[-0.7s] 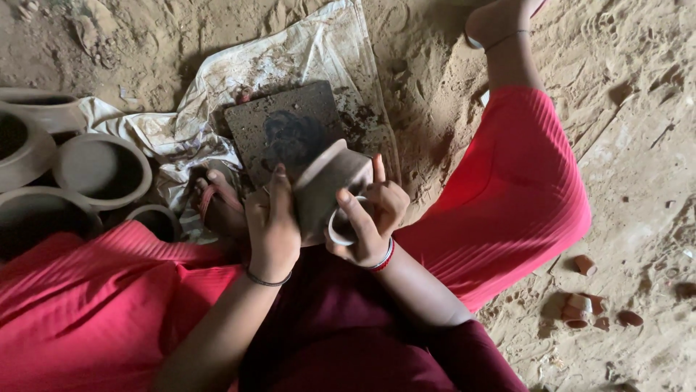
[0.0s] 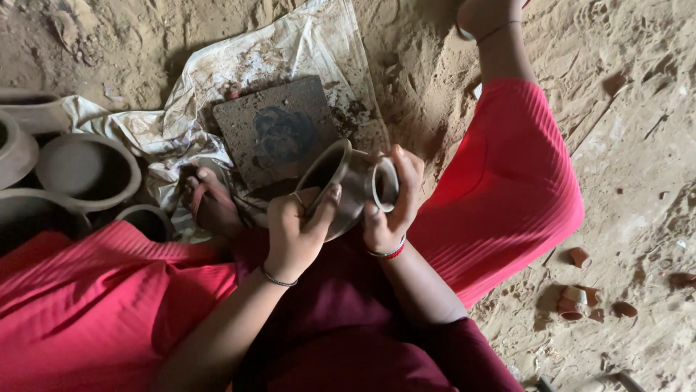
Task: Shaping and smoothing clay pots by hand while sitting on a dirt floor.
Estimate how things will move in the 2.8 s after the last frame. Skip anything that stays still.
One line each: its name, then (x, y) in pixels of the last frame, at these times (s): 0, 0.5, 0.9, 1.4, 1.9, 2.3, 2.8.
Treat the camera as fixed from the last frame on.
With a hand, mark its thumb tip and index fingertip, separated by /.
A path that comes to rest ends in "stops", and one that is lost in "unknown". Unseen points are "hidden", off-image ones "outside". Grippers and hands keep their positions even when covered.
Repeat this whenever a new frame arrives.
round grey clay pot: (337, 188) (318, 182) (323, 188) (322, 199) (330, 198) (326, 222) (321, 206)
ring-shaped scraping tool: (383, 184) (348, 208) (360, 236) (352, 227) (427, 158) (393, 193) (382, 197)
left hand: (334, 191)/(330, 214) (315, 185)/(310, 220) (285, 173)/(286, 213) (279, 176)/(290, 193) (281, 208)/(310, 177) (256, 235)/(296, 202) (356, 253)/(345, 202)
right hand: (371, 205)/(396, 152) (323, 215)/(346, 173) (333, 245)/(357, 201) (326, 244)/(353, 197) (437, 177)/(426, 132) (391, 218)/(376, 182) (375, 219)/(364, 184)

